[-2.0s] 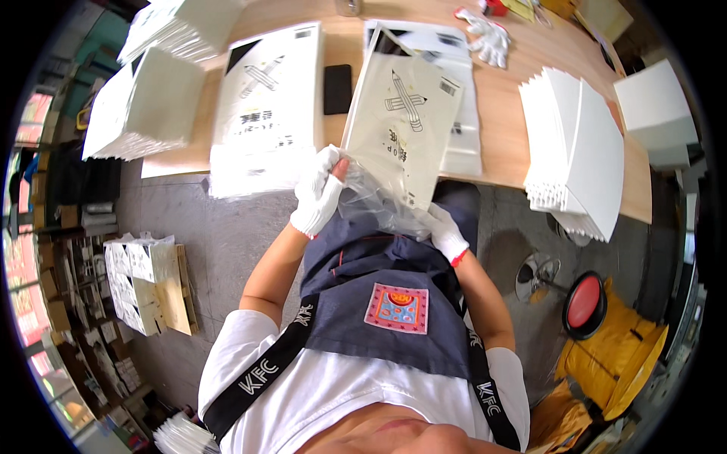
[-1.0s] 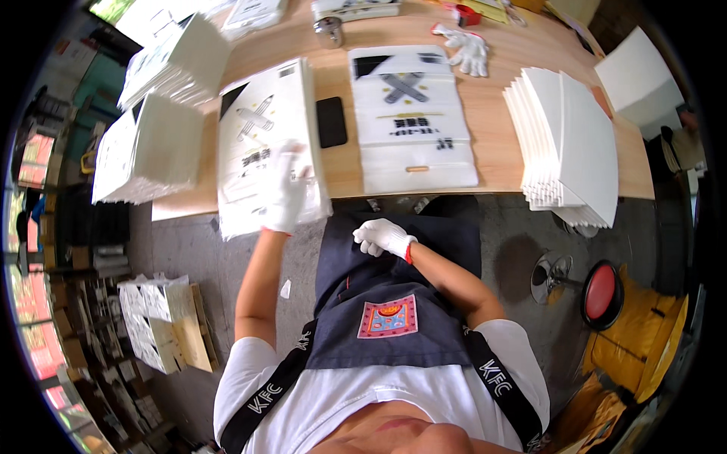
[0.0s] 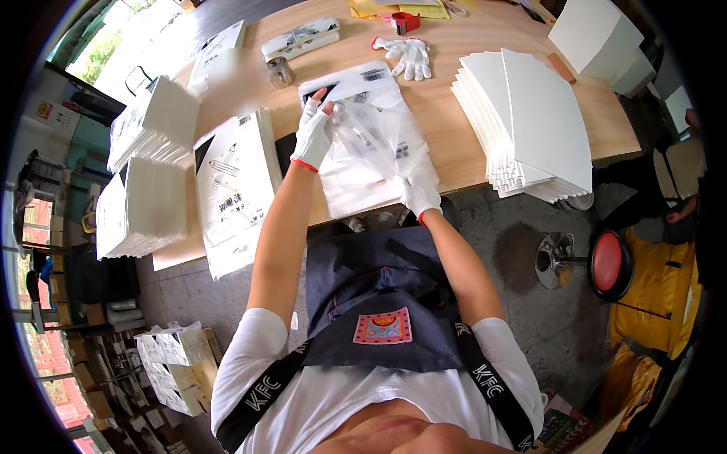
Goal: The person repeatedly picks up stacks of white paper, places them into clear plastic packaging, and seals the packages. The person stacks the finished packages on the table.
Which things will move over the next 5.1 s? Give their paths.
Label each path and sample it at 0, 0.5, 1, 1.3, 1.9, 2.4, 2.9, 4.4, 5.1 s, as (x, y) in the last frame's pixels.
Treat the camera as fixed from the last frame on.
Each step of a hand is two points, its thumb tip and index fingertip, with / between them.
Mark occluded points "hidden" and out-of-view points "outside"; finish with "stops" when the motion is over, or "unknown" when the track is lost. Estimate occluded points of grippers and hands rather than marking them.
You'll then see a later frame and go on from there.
clear printed plastic bag: (368, 136) (363, 138) (363, 145) (371, 150) (371, 150) (362, 158) (362, 152) (370, 193) (245, 187)
stack of white paper: (543, 117) (543, 117) (547, 119) (510, 158) (475, 175) (412, 201) (393, 189) (375, 188) (252, 175)
left hand: (338, 111)/(338, 95) (373, 140)/(380, 123) (454, 166)/(455, 142) (465, 165)/(470, 164) (407, 212)/(415, 170) (391, 223)/(399, 217) (400, 206)/(403, 200) (333, 253)/(328, 245) (208, 234)/(201, 216)
right hand: (394, 177)/(408, 189) (356, 165)/(362, 160) (518, 154)/(528, 154) (481, 215)/(488, 190) (476, 221)/(478, 211) (431, 205)/(423, 204) (387, 234)/(390, 206) (440, 230)/(431, 242) (311, 213)/(311, 216)

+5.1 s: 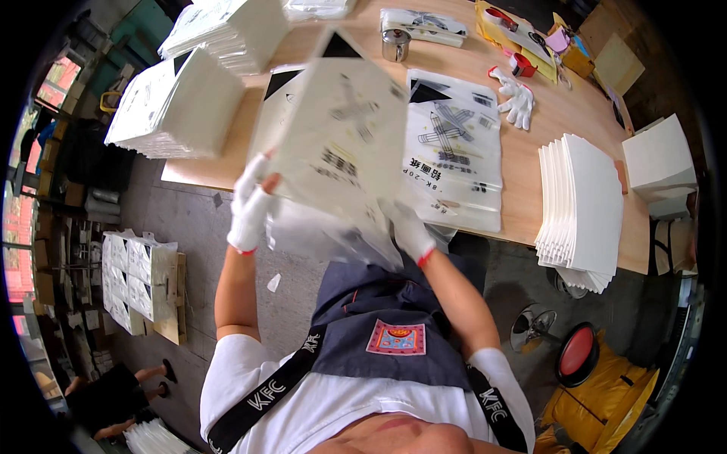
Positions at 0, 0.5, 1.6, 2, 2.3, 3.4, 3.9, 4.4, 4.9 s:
clear printed plastic bag: (338, 145) (308, 135) stops
stack of white paper: (341, 134) (310, 126) hidden hidden hidden hidden hidden hidden hidden
clear printed plastic bag: (443, 148) (443, 148) (486, 207) (495, 202) (493, 186) (494, 212) (466, 181) (481, 178) (445, 204)
stack of white paper: (593, 202) (593, 202) (593, 202) (593, 202) (593, 202) (538, 233) (472, 232) (481, 205) (439, 230)
left hand: (273, 176)/(269, 151) (263, 183)/(257, 159) (463, 171)/(471, 165) (508, 232)/(516, 229) (498, 233)/(505, 229) (511, 267)/(532, 235) (486, 253)/(502, 219) (516, 267)/(524, 262) (408, 266)/(413, 260)
right hand: (383, 202)/(374, 202) (342, 239)/(342, 240) (476, 238)/(468, 249) (469, 211)/(473, 205) (468, 233)/(470, 227) (533, 260)/(538, 246) (501, 272)/(504, 265) (463, 218)/(470, 204) (478, 273)/(487, 270)

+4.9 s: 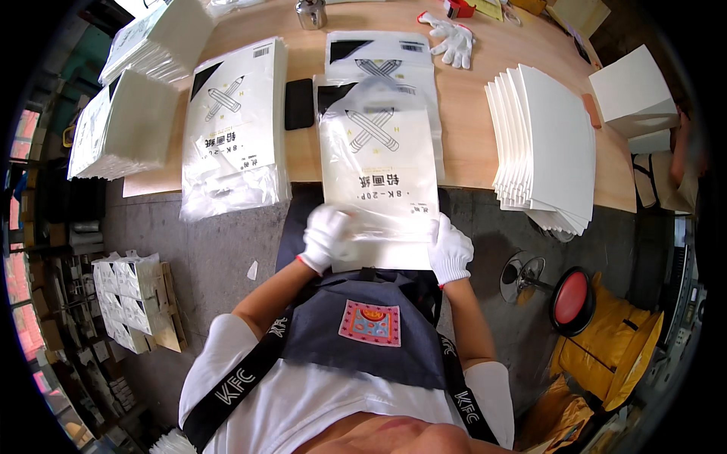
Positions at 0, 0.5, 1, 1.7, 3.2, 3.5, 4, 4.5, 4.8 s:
clear printed plastic bag: (377, 159) (376, 199) (378, 149) (224, 103) (230, 120) stops
stack of white paper: (381, 187) (376, 199) (379, 139) (220, 92) hidden hidden hidden hidden hidden
clear printed plastic bag: (381, 62) (381, 62) (381, 62) (381, 62) (383, 97) (380, 107) (376, 100) (383, 117) (384, 115)
stack of white paper: (559, 138) (559, 138) (559, 138) (559, 138) (559, 138) (559, 138) (559, 138) (563, 149) (524, 183)
left hand: (350, 230)/(353, 223) (325, 278)/(318, 275) (303, 223)/(298, 216) (167, 180)/(168, 175) (379, 115)/(383, 116) (387, 91)/(396, 81) (386, 116)/(394, 95) (478, 190)/(487, 171) (479, 178)/(482, 178)
right hand: (430, 226)/(441, 222) (403, 292)/(411, 292) (435, 232)/(432, 234) (279, 145)/(279, 156) (391, 133)/(391, 137) (408, 171)/(404, 182) (376, 154)/(377, 139) (532, 196)/(542, 188) (482, 236)/(492, 219)

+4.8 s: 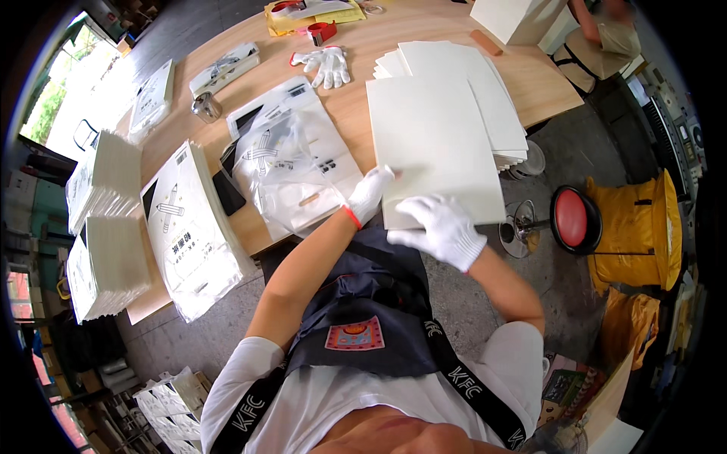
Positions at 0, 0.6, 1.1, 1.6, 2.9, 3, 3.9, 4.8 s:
clear printed plastic bag: (293, 165) (293, 165) (270, 174) (280, 177) (314, 245) (307, 214) (230, 215) (186, 226)
stack of white paper: (434, 150) (396, 173) (349, 212) (332, 199) (306, 243) (301, 213) (220, 206) hidden
clear printed plastic bag: hidden hidden (254, 156) (254, 156) (254, 156) (254, 156) (254, 156) (285, 155)
left hand: (390, 171)/(398, 169) (359, 236)/(347, 199) (312, 218)/(318, 192) (337, 222)/(347, 216) (310, 333)/(304, 332) (299, 295)/(293, 295) (195, 268)/(192, 262) (314, 200)/(310, 197)
right hand: (411, 219)/(413, 199) (403, 220)/(403, 206) (385, 240)/(390, 232) (341, 214)/(340, 207) (386, 312)/(387, 308) (370, 273)/(377, 271) (291, 231)/(292, 236) (332, 258)/(331, 258)

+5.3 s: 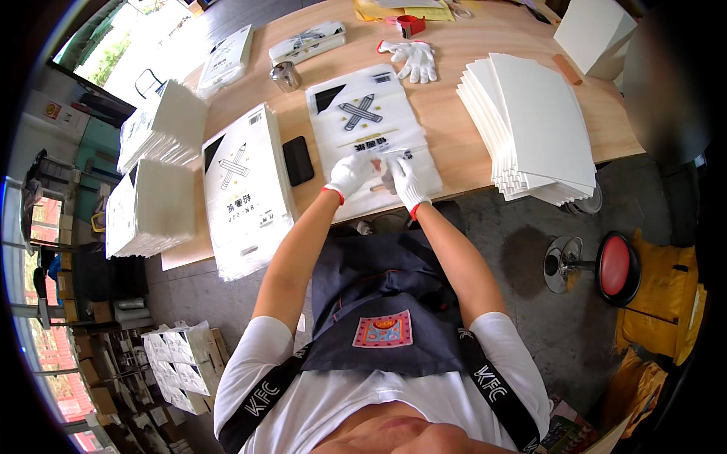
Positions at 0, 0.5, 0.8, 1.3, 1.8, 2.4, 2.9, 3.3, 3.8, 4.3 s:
clear printed plastic bag: (369, 136) (367, 139) (366, 136) (370, 144) (370, 144) (362, 140) (360, 156) (372, 151) (373, 184) (372, 214)
stack of white paper: (542, 116) (542, 116) (542, 116) (546, 124) (481, 187) (422, 215) (409, 202) (388, 204) (379, 229) (373, 211)
left hand: (373, 161)/(378, 159) (381, 149)/(390, 137) (358, 161)/(357, 137) (471, 191)/(472, 172) (439, 194)/(436, 183) (364, 180)/(362, 157) (401, 234)/(406, 236) (387, 215)/(392, 211) (335, 243)/(330, 250) (354, 287)/(349, 281)
right hand: (387, 162)/(388, 172) (374, 162)/(377, 162) (385, 194)/(385, 187) (526, 167)/(531, 163) (522, 214)/(519, 202) (462, 252)/(468, 246) (414, 218)/(410, 208) (405, 242)/(406, 228) (422, 236)/(439, 241) (422, 279)/(426, 281)

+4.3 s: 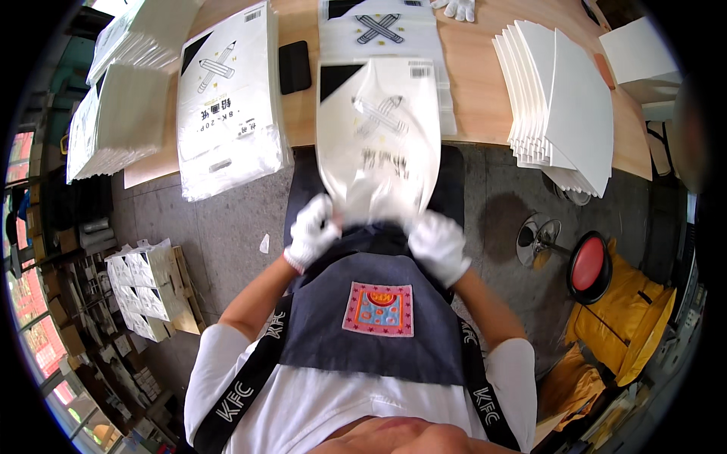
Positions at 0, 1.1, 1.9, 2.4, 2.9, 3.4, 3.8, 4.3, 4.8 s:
clear printed plastic bag: (378, 142) (380, 103) (287, 70) (223, 86) (230, 86) stops
stack of white paper: (378, 138) (384, 91) (278, 54) (223, 77) hidden hidden hidden hidden hidden
clear printed plastic bag: (381, 34) (381, 34) (381, 34) (381, 34) (392, 51) (400, 57) (402, 61) (381, 45) (401, 57)
left hand: (337, 221)/(333, 215) (420, 227)/(423, 228) (243, 149)/(242, 143) (189, 167)/(194, 164) (383, 118)/(381, 114) (390, 93)/(390, 96) (367, 36)/(370, 15) (400, 77)/(421, 60) (462, 137)/(474, 111)
right hand: (417, 227)/(421, 231) (438, 140)/(436, 148) (352, 129)/(340, 133) (263, 124)/(268, 123) (388, 187)/(383, 182) (407, 133)/(399, 129) (420, 121)/(421, 129) (371, 101)/(374, 91) (543, 131)/(554, 134)

